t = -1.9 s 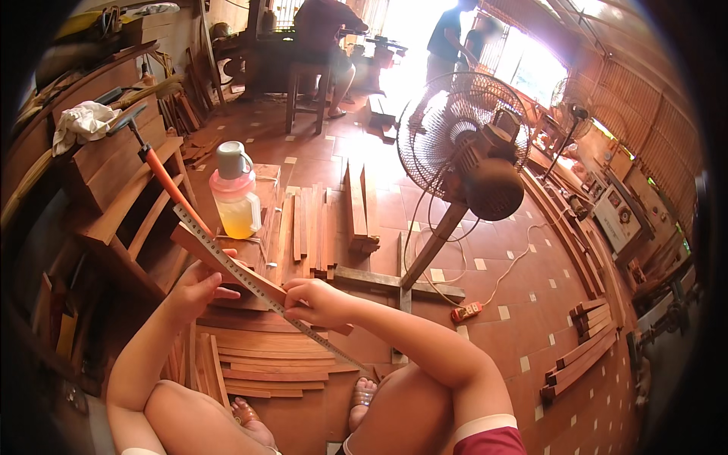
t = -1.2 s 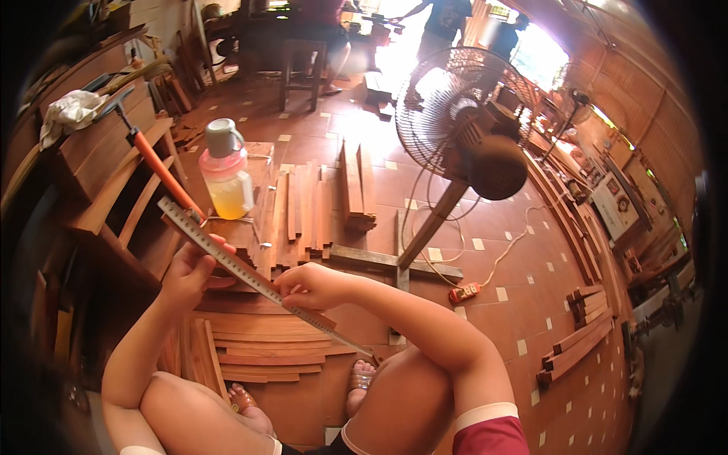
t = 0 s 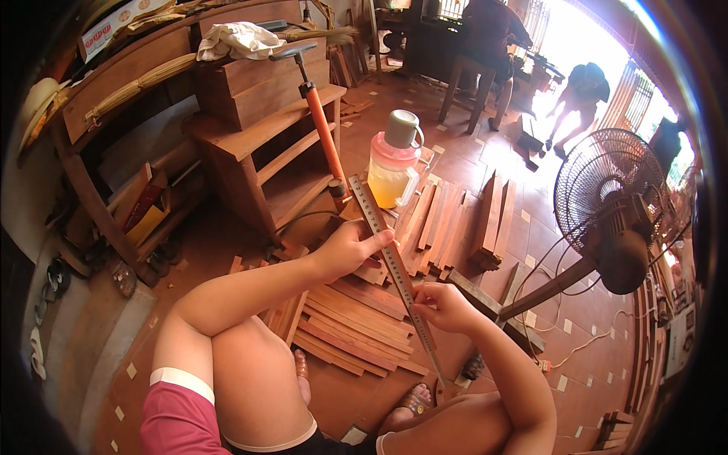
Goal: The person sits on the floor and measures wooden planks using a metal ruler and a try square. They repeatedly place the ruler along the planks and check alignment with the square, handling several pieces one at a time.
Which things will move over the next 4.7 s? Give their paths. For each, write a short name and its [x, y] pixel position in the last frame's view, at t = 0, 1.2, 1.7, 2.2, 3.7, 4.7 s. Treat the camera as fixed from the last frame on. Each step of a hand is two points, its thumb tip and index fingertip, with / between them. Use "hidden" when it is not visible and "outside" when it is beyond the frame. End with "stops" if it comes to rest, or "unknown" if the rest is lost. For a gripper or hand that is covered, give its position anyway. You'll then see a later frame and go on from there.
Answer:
slightly curved wooden plank: [392, 268] [391, 260] [396, 256] [392, 248] [360, 209] [331, 190]
long metal ruler: [399, 279] [400, 275] [410, 269] [412, 267] [388, 226] [378, 215]
left hand: [391, 232]/[394, 234] [378, 215]/[381, 222] [380, 227]/[388, 217] [378, 226]/[383, 209] [294, 157]/[308, 164] [245, 156]/[260, 159]
right hand: [414, 308]/[418, 306] [412, 295]/[411, 285] [421, 290]/[418, 279] [428, 293]/[423, 278] [515, 265]/[518, 255] [511, 281]/[507, 280]

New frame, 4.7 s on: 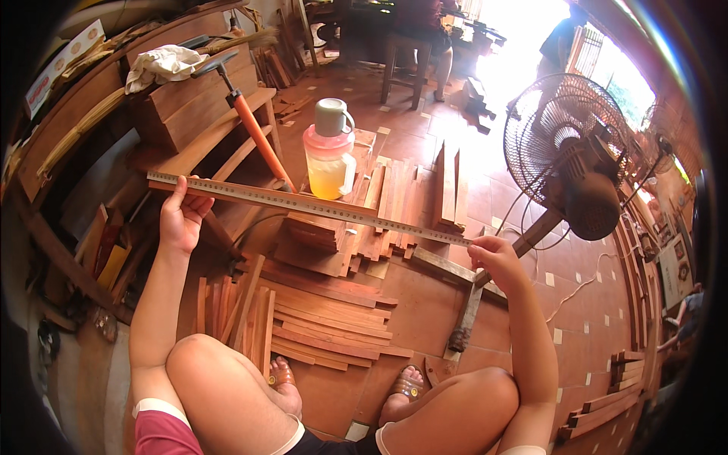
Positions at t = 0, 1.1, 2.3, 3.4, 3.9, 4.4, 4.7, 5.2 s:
slightly curved wooden plank: [267, 193] [272, 195] [268, 226] [323, 273] [326, 294] [341, 301] [345, 298] [337, 298]
long metal ruler: [313, 208] [317, 209] [279, 228] [440, 268] [465, 377] [458, 405] hidden hidden
try square with black handle: [432, 372] [432, 372] [432, 372] [432, 372] [432, 372] [453, 357] [465, 348] [388, 183]
left hand: [179, 178]/[194, 177] [187, 177]/[203, 177] [257, 211]/[260, 203] [321, 273]/[324, 259] [315, 285]/[317, 273] [332, 302]/[340, 289] [340, 295]/[349, 280] [343, 274]/[346, 264]
right hand: [472, 248]/[468, 247] [477, 249]/[477, 251] [445, 271]/[448, 264] [455, 277]/[458, 279] [465, 379]/[470, 379] [429, 402]/[431, 411] [469, 362]/[475, 364] [414, 217]/[426, 199]

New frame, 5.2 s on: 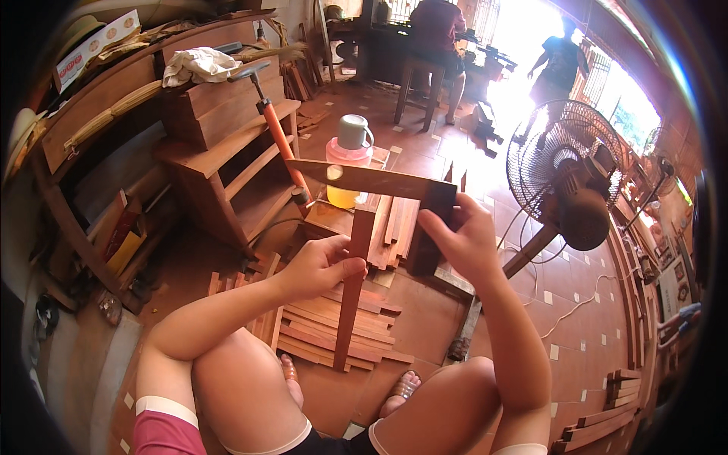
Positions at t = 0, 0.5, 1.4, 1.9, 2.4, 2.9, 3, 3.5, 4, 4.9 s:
slightly curved wooden plank: [354, 287] [361, 295] [359, 304] [371, 303] [384, 292] [389, 285] stops
try square with black handle: [404, 189] [364, 206] [365, 218] [369, 213] [401, 194] [411, 190] stops
left hand: [362, 265]/[363, 258] [371, 269]/[373, 263] [369, 279]/[374, 266] [370, 276]/[376, 269] [367, 302]/[380, 302] [377, 302]/[378, 292] [379, 299]/[378, 287] stops
right hand: [425, 217]/[434, 204] [388, 233]/[397, 219] [387, 249]/[388, 225] [382, 251]/[381, 239] [414, 237]/[409, 219] [425, 221]/[418, 211] [426, 220]/[419, 210] [416, 224]/[415, 212] stops

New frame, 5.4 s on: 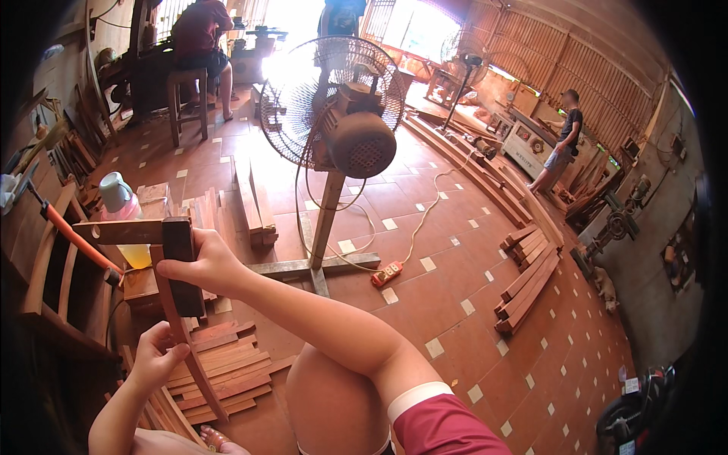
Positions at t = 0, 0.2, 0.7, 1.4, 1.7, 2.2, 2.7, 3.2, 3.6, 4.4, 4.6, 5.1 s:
slightly curved wooden plank: [180, 334] [180, 335] [180, 336] [181, 331] [181, 331] [181, 333] [178, 331] [168, 318] [175, 306] [181, 322] stops
try square with black handle: [155, 233] [154, 234] [156, 233] [161, 222] [163, 223] [165, 221] [170, 220] [182, 213] [201, 238] [206, 280] [207, 279] [204, 275]
left hand: [188, 346]/[187, 334] [188, 347]/[186, 334] [189, 347]/[187, 334] [186, 345]/[203, 338] [183, 343]/[203, 340] [181, 343]/[201, 342] [181, 339]/[195, 338] [182, 333]/[176, 328] [170, 342]/[158, 329] [168, 352]/[145, 343] [169, 351]/[147, 342] [168, 350]/[151, 335]
right hand: [162, 270]/[163, 251] [161, 270]/[163, 251] [165, 269]/[167, 252] [167, 259]/[168, 243] [169, 259]/[170, 245] [170, 258]/[172, 245] [174, 254]/[177, 241] [189, 242]/[192, 238] [217, 255]/[215, 250] [226, 296]/[223, 288] [224, 293]/[220, 285] [220, 288]/[221, 281]

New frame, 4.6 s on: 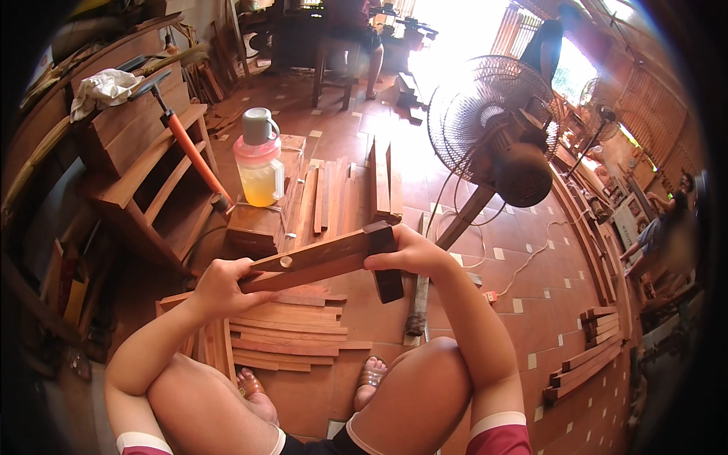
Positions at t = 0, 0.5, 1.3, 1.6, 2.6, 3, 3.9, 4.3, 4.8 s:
slightly curved wooden plank: [305, 274] [302, 272] [307, 245] [304, 261] [320, 292] [317, 287] [310, 274] [318, 279] [318, 285]
try square with black handle: [351, 245] [349, 239] [378, 164] [378, 165] [345, 188] [342, 179] [371, 159] [360, 165] [345, 177]
left hand: [274, 297]/[252, 279] [274, 296]/[258, 275] [298, 285]/[289, 264] [308, 293]/[296, 273] [321, 321]/[326, 312] [319, 318]/[324, 307] [313, 308]/[319, 295] [316, 315]/[323, 303] [317, 316]/[323, 305]
right hand: [366, 264]/[361, 255] [363, 258]/[362, 251] [372, 200]/[373, 195] [371, 197]/[371, 185] [348, 227]/[349, 217] [344, 235]/[343, 217] [376, 217]/[361, 187] [366, 224]/[355, 188] [355, 237]/[349, 214]

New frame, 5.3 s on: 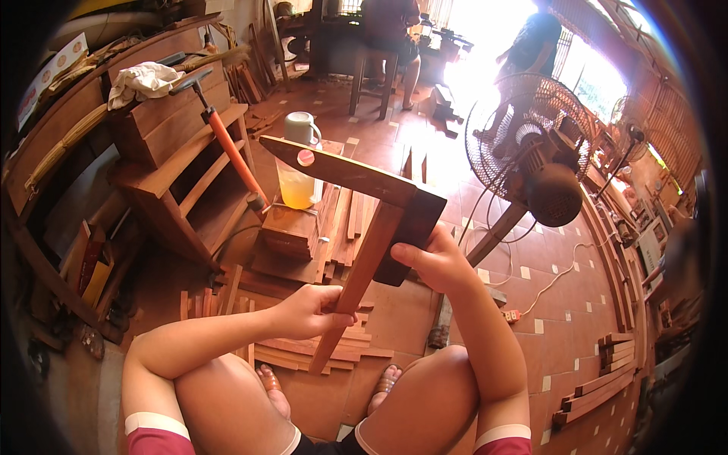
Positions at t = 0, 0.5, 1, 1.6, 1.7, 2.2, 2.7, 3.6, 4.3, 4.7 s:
try square with black handle: [389, 189] [406, 178] [390, 185] [392, 187] [393, 186] [401, 183] [392, 186] [389, 186] [382, 189] [392, 189]
left hand: [349, 320]/[356, 309] [347, 322]/[336, 296] [352, 324]/[338, 298] [358, 327]/[341, 303] [359, 327]/[342, 303] [353, 323]/[349, 303] [349, 325]/[350, 311] [351, 324]/[347, 313] [347, 326]/[343, 313] [344, 331]/[347, 309]
right hand: [395, 248]/[390, 223] [410, 228]/[405, 202] [390, 237]/[387, 218] [389, 233]/[388, 216] [388, 232]/[387, 215] [395, 229]/[396, 213] [389, 236]/[390, 221] [391, 232]/[393, 216] [385, 235]/[385, 217] [391, 234]/[392, 216]

